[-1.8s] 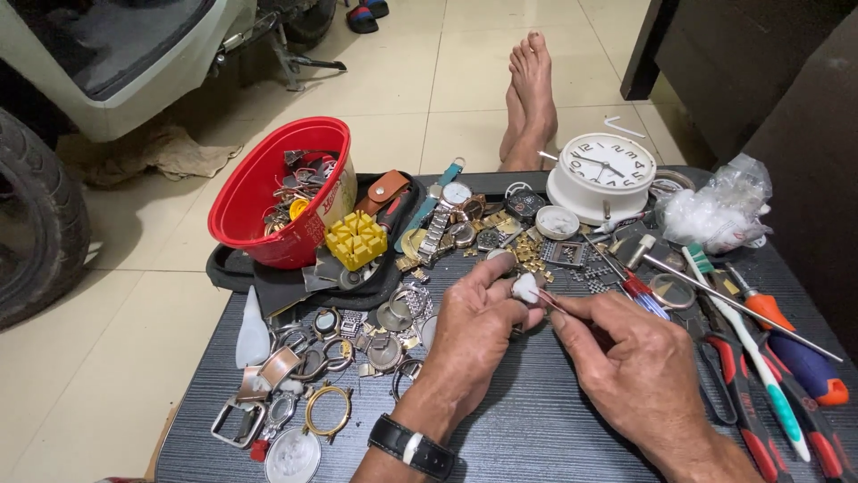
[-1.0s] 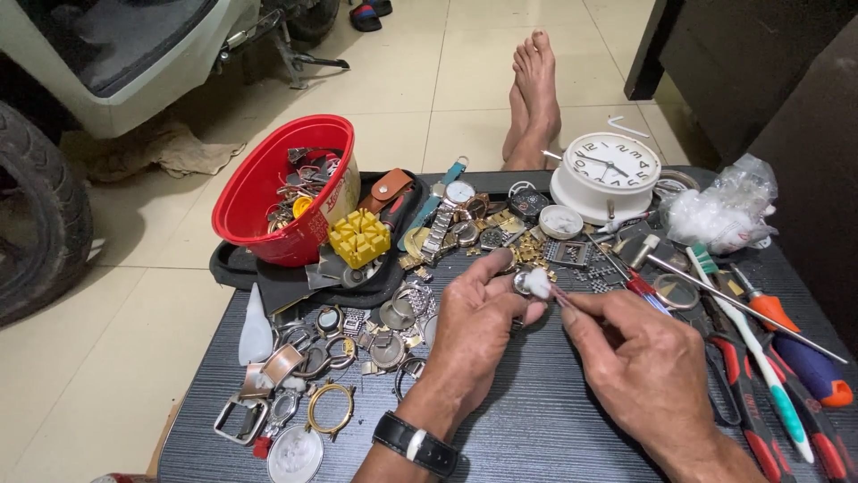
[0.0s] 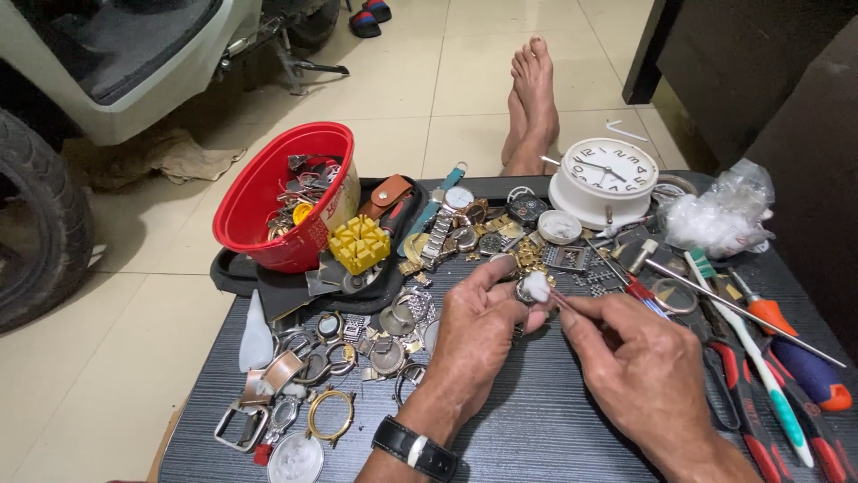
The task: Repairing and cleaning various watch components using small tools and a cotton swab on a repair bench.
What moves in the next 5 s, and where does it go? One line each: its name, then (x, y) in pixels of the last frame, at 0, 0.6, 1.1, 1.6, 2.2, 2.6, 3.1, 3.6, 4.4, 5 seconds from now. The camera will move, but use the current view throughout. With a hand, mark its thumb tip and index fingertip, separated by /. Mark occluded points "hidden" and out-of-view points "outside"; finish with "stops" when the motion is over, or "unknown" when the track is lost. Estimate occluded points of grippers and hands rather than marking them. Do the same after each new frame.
pink tweezers: (564, 306) (560, 301) (559, 307) (568, 304) (559, 307) (577, 292) (563, 310) (558, 310) (570, 325) (575, 301)
small white cotton wad: (535, 286) (530, 282) (530, 288) (535, 282) (525, 289) (549, 272) (533, 290) (527, 289) (529, 296) (543, 278)
small dark metal wristwatch: (524, 291) (523, 292) (523, 297) (527, 292) (541, 292) (539, 297) (520, 295) (517, 297) (517, 314) (533, 288)
left hand: (526, 308)/(510, 259) (527, 306)/(507, 257) (526, 313)/(517, 259) (523, 312)/(517, 262) (528, 317)/(522, 260) (529, 317)/(524, 265) (526, 302)/(519, 260) (523, 295)/(524, 264) (526, 285)/(530, 265) (528, 305)/(530, 265)

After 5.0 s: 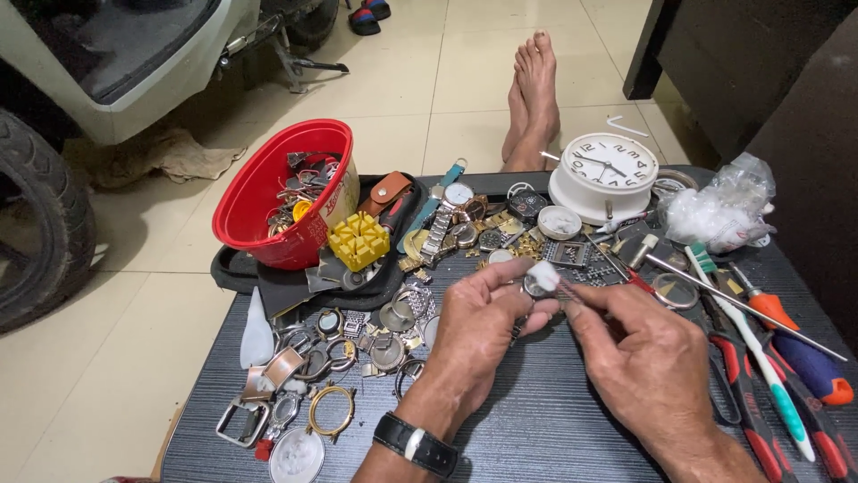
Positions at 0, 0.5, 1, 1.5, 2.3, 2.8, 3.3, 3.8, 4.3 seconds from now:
pink tweezers: (576, 297) (609, 291) (613, 288) (604, 288) (579, 253) (579, 235) (613, 248) stops
small white cotton wad: (544, 275) (557, 266) (558, 266) (555, 265) (559, 233) (555, 220) stops
small dark metal wristwatch: (534, 286) (513, 187) (517, 200) (516, 213) (507, 215) stops
left hand: (529, 302)/(531, 262) (500, 205)/(502, 168) (497, 213)/(502, 212) (495, 227)/(505, 213) (524, 270)/(524, 254) (509, 271)/(506, 256) (516, 287)/(518, 277) (511, 310)/(511, 301) (473, 351)/(453, 323)
right hand: (577, 312)/(572, 290) (586, 310)/(590, 289) (583, 310)/(587, 289) (582, 309)/(584, 290) (586, 270)/(589, 257) (584, 243)/(592, 230) (592, 256)/(600, 257) (578, 304)/(583, 313) (562, 311)/(552, 293)

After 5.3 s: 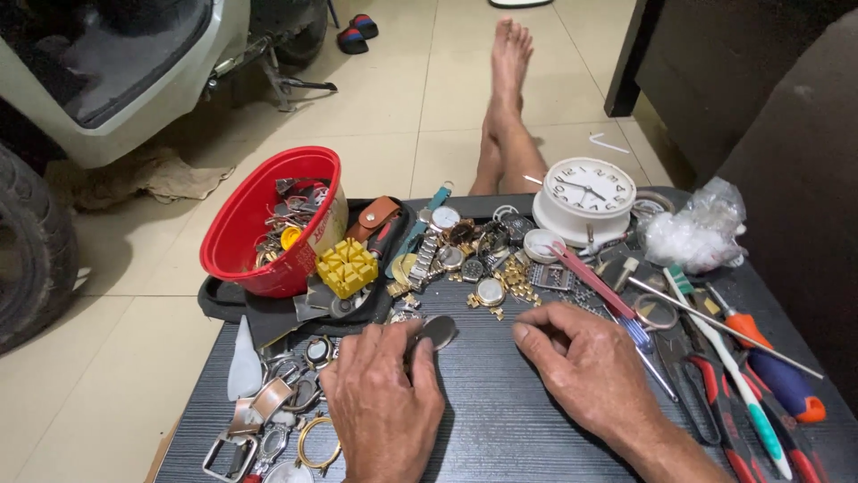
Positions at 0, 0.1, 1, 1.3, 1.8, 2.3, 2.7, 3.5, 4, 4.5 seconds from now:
large silver case back: (436, 333) (431, 331) (457, 366) stops
left hand: (428, 349)/(420, 329) (417, 349)/(415, 335) (414, 350)/(409, 333) (407, 375)/(391, 369) (402, 382)/(402, 369) (393, 369)/(378, 346) (352, 370)/(362, 363) (379, 368)/(356, 361) (384, 369)/(361, 361) (378, 373)/(364, 347)
right hand: (522, 339)/(519, 334) (520, 339)/(518, 333) (465, 369)/(468, 346) (461, 374)/(470, 346) (461, 370)/(469, 344) (464, 370)/(469, 344) (465, 367)/(470, 345) (457, 375)/(468, 343) (457, 383)/(467, 342) (455, 383)/(466, 329)

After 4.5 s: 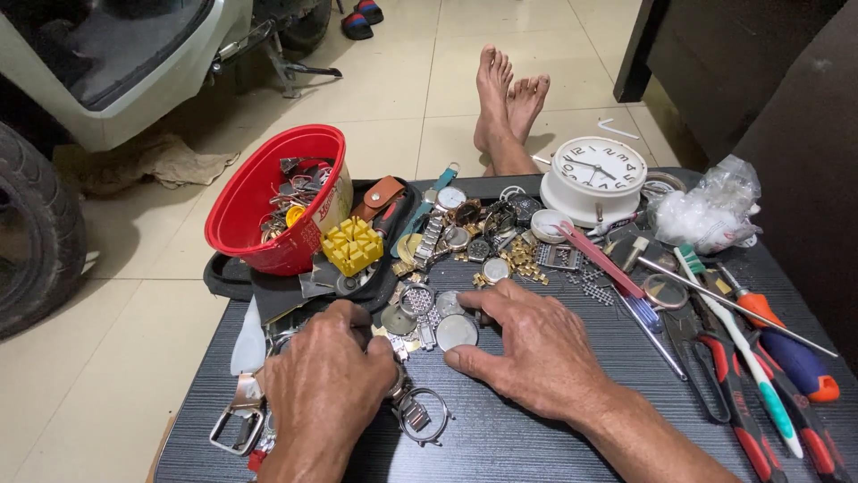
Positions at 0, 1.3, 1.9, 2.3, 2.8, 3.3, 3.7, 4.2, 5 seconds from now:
grey round case back: (398, 319) (398, 319) (417, 304) (422, 300) (427, 294) (368, 287) (410, 306) stops
left hand: (376, 351)/(362, 326) (382, 342)/(370, 322) (428, 319)/(399, 324) (440, 320)/(426, 316) (433, 309)/(422, 306) (374, 301)/(353, 289) (425, 338)/(404, 321) (414, 344)/(405, 322) (402, 312)/(403, 316)
right hand: (453, 360)/(464, 308) (448, 356)/(468, 296) (457, 357)/(469, 301) (454, 357)/(467, 302) (447, 356)/(464, 305) (445, 338)/(463, 291) (468, 307)/(469, 302) (463, 329)/(466, 301) (470, 314)/(474, 290)

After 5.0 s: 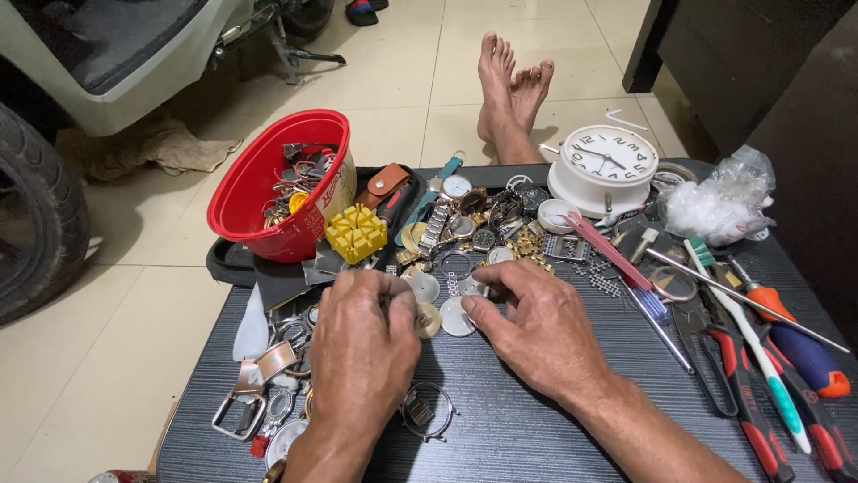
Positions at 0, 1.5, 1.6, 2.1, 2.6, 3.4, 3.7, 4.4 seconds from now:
gold watch dial: (425, 319) (405, 291) (415, 283) (494, 310) (487, 289) (498, 290) (503, 294) (518, 279)
large silver case back: (459, 317) (430, 321) stops
left hand: (405, 303)/(405, 307) (414, 293)/(395, 296) (425, 285)/(407, 283) (502, 311)/(497, 293) (491, 288)/(482, 265) (500, 294)/(495, 271) (497, 298)/(501, 273) (518, 284)/(528, 258)
right hand: (473, 306)/(478, 281) (476, 313)/(476, 271) (503, 298)/(505, 284) (539, 317)/(532, 306) (524, 310)/(518, 310) (527, 310)/(526, 321) (532, 312)/(531, 321) (543, 307)/(543, 306)

